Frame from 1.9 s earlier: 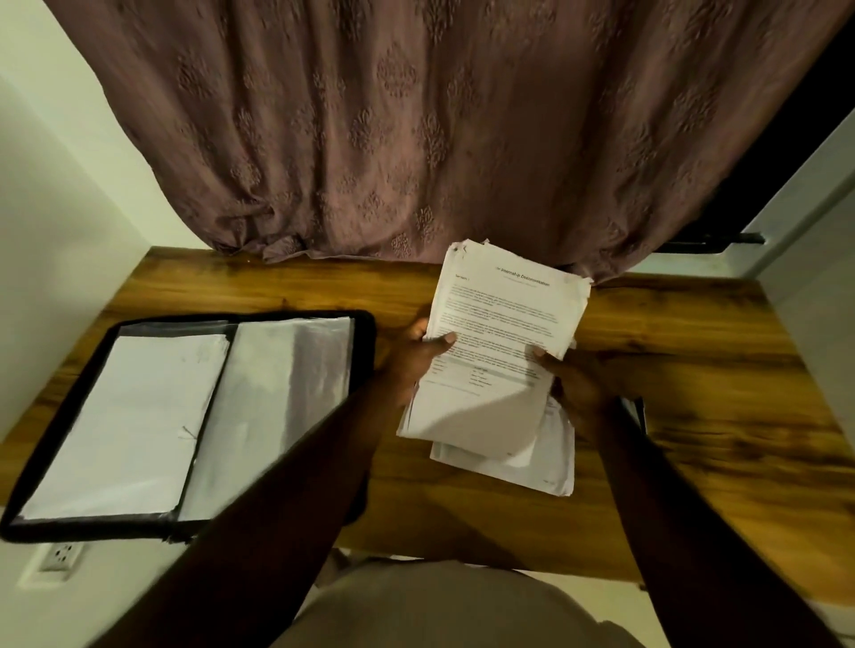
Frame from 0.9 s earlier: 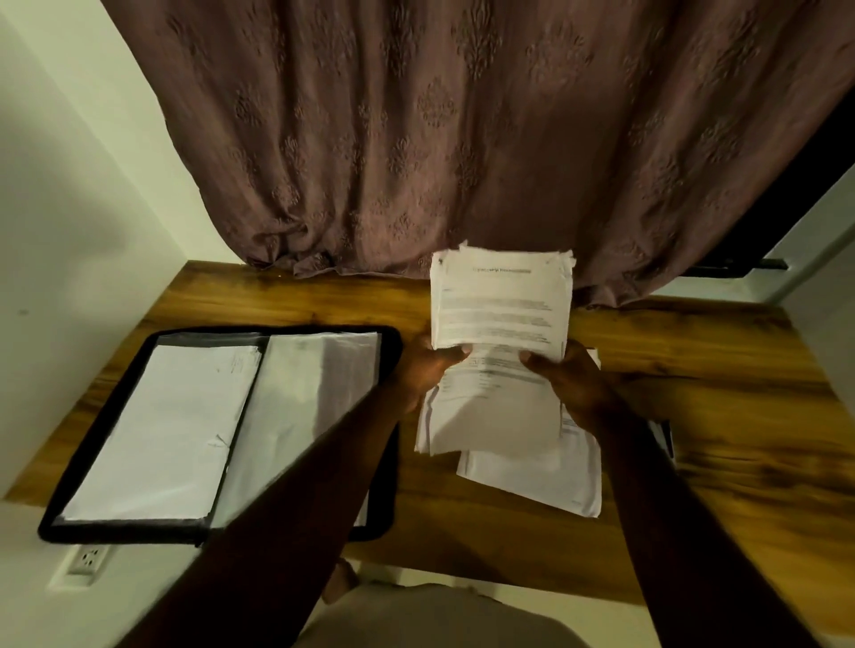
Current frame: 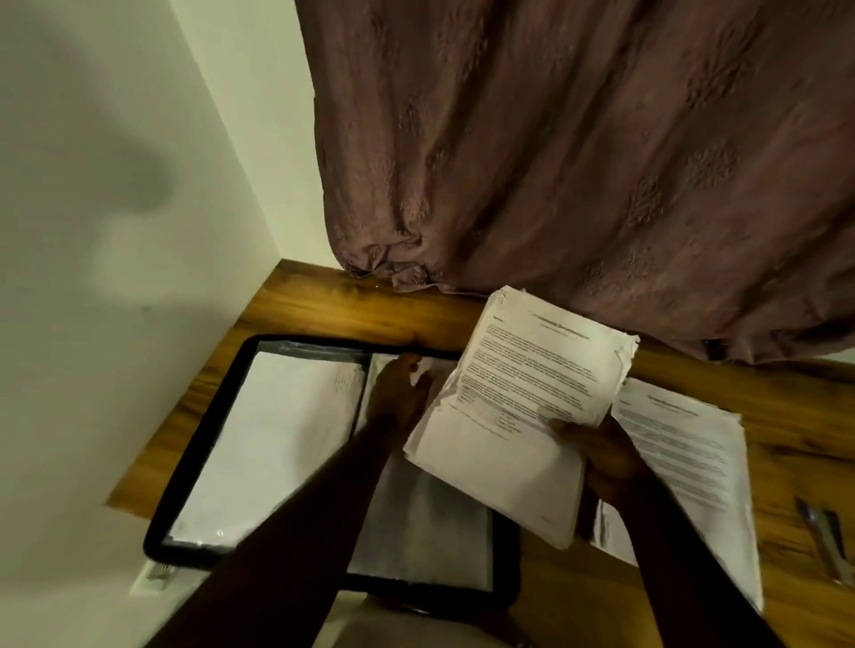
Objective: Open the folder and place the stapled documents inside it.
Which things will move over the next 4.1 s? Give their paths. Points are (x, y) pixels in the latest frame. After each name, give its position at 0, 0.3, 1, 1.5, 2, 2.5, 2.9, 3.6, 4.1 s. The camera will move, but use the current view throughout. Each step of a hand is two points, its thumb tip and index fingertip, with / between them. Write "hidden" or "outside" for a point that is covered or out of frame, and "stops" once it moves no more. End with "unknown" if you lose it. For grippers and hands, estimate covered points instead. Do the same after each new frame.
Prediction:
stapled document stack: (524, 412) (499, 408) (489, 420) (552, 397) (593, 389) (571, 389) (549, 299) (441, 281) (453, 288)
black folder with plastic sleeves: (345, 468) (351, 466) (351, 486) stops
left hand: (435, 366)/(423, 356) (429, 402)/(411, 356) (426, 431)/(410, 378) (432, 432)/(409, 386) (458, 406)/(444, 380) (457, 399)/(455, 393) (461, 396)/(462, 388) (419, 398)/(416, 395) (436, 392)/(440, 370)
right hand: (548, 426)/(552, 389) (520, 415)/(535, 386) (517, 427)/(519, 403) (562, 425)/(565, 403) (597, 421)/(592, 412) (576, 424)/(581, 416) (542, 344)/(548, 330) (459, 299)/(479, 296) (468, 300)/(485, 302)

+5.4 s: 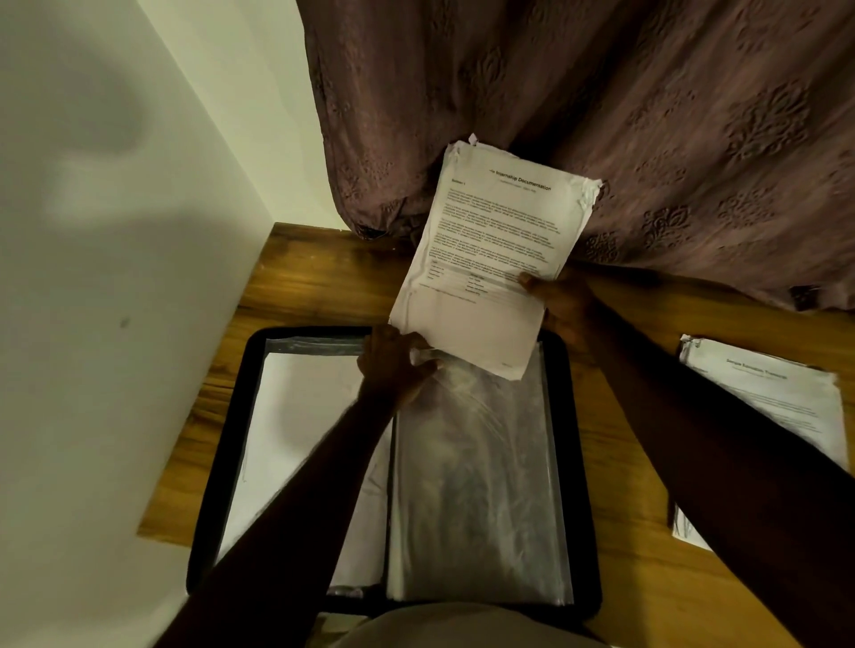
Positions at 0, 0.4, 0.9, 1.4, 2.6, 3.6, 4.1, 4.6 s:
stapled document stack: (494, 257) (487, 273) (480, 274) (475, 278) (472, 275) (457, 294) (460, 292) (460, 322)
left hand: (443, 364)/(423, 350) (433, 360)/(426, 357) (415, 330)/(412, 320) (418, 337)/(410, 324) (420, 353)/(412, 350) (414, 311)/(394, 291) (535, 333)/(526, 336) (524, 310)/(523, 320)
right hand: (516, 277)/(518, 263) (509, 285)/(505, 270) (502, 318)/(494, 289) (495, 324)/(493, 292) (499, 319)/(492, 292) (499, 309)/(494, 291) (497, 297)/(490, 278) (505, 287)/(499, 284)

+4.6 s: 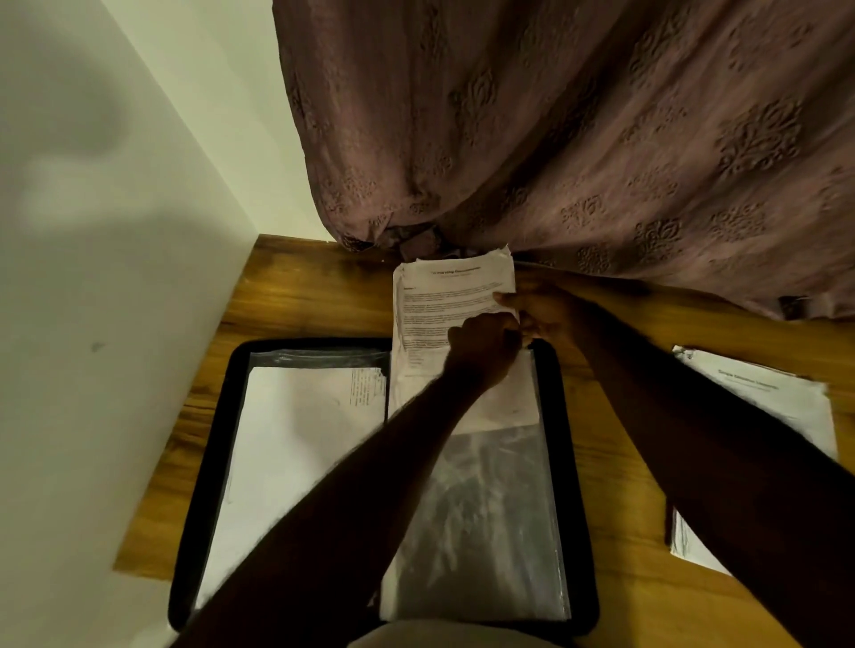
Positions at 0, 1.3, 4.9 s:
stapled document stack: (452, 337) (460, 365) hidden
left hand: (516, 325)/(515, 334) (432, 350)/(426, 352) unknown

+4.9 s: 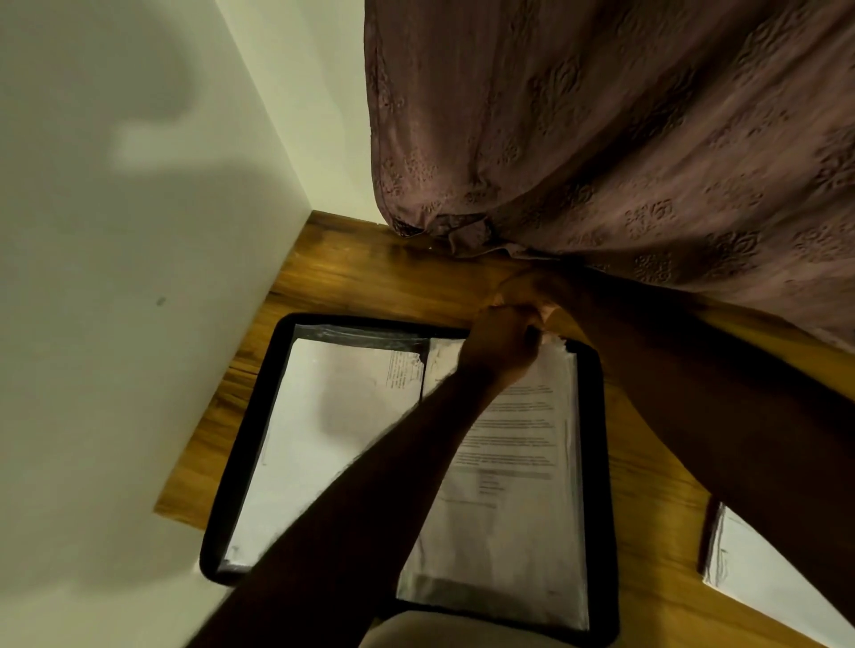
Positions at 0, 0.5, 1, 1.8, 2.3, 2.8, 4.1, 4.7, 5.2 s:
stapled document stack: hidden hidden (509, 487) (509, 493) (501, 506) (484, 469) (328, 464) (330, 457) (330, 457)

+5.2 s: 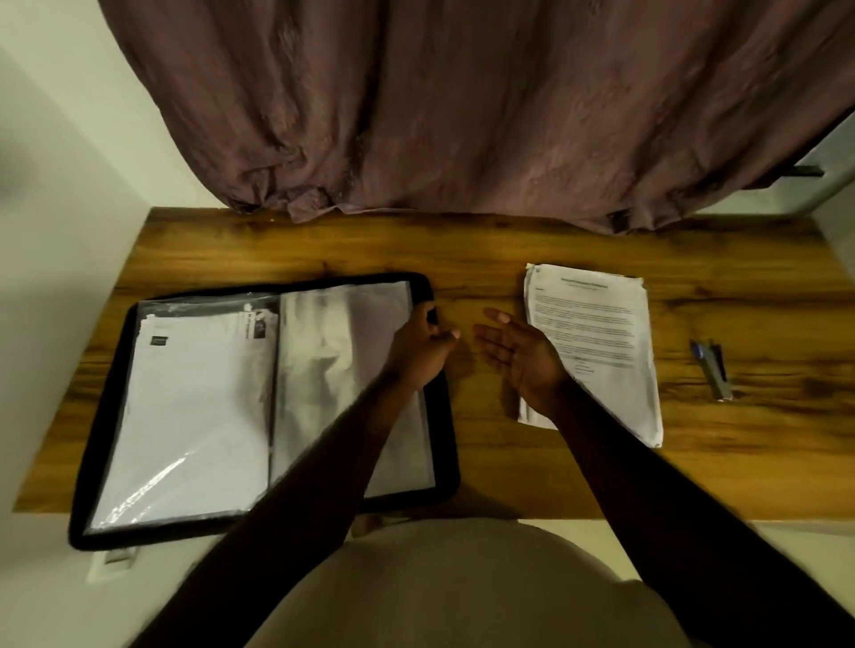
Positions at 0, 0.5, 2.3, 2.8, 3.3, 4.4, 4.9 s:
stapled document stack: (592, 350) (592, 350) (450, 303) (462, 328) (473, 352) (496, 236) (436, 137)
black folder with plastic sleeves: (271, 405) (271, 405) (280, 407) (306, 416) (331, 424) stops
left hand: (459, 326)/(433, 301) (547, 323)/(513, 301) (360, 355)/(344, 303) unknown
right hand: (504, 324)/(490, 315) (612, 314)/(601, 311) (472, 308)/(462, 282) unknown

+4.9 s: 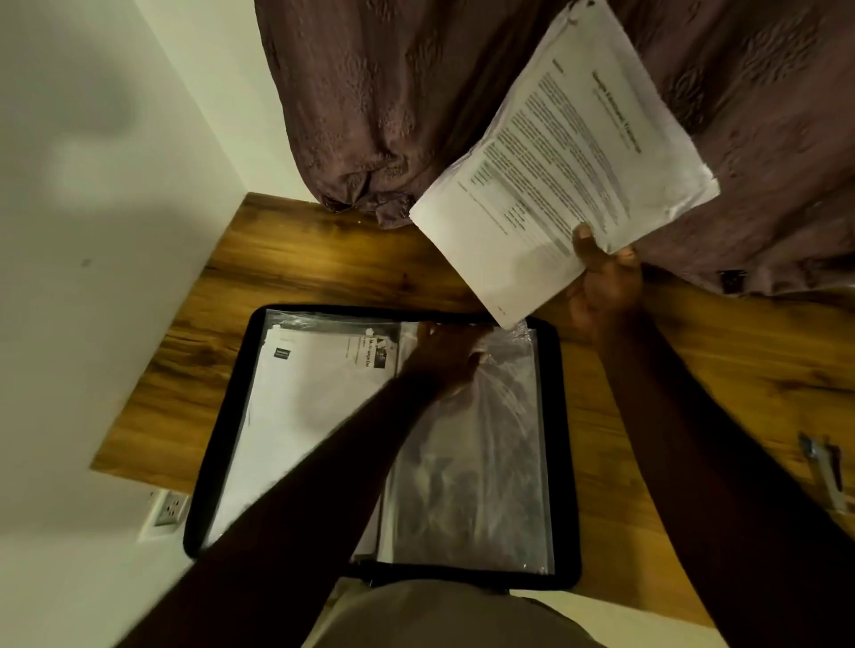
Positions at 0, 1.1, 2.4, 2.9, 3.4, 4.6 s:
stapled document stack: (564, 174) (495, 250) (490, 255) (484, 256) (461, 282) (444, 290)
left hand: (482, 352)/(489, 323) (463, 336)/(440, 331) (416, 302)/(415, 280) (420, 311)/(418, 287) (416, 294)/(413, 296) (416, 292)/(396, 279)
right hand: (574, 232)/(584, 206) (522, 264)/(520, 250) (509, 292)/(506, 263) (508, 296)/(505, 264) (497, 311)/(484, 280) (500, 319)/(494, 308)

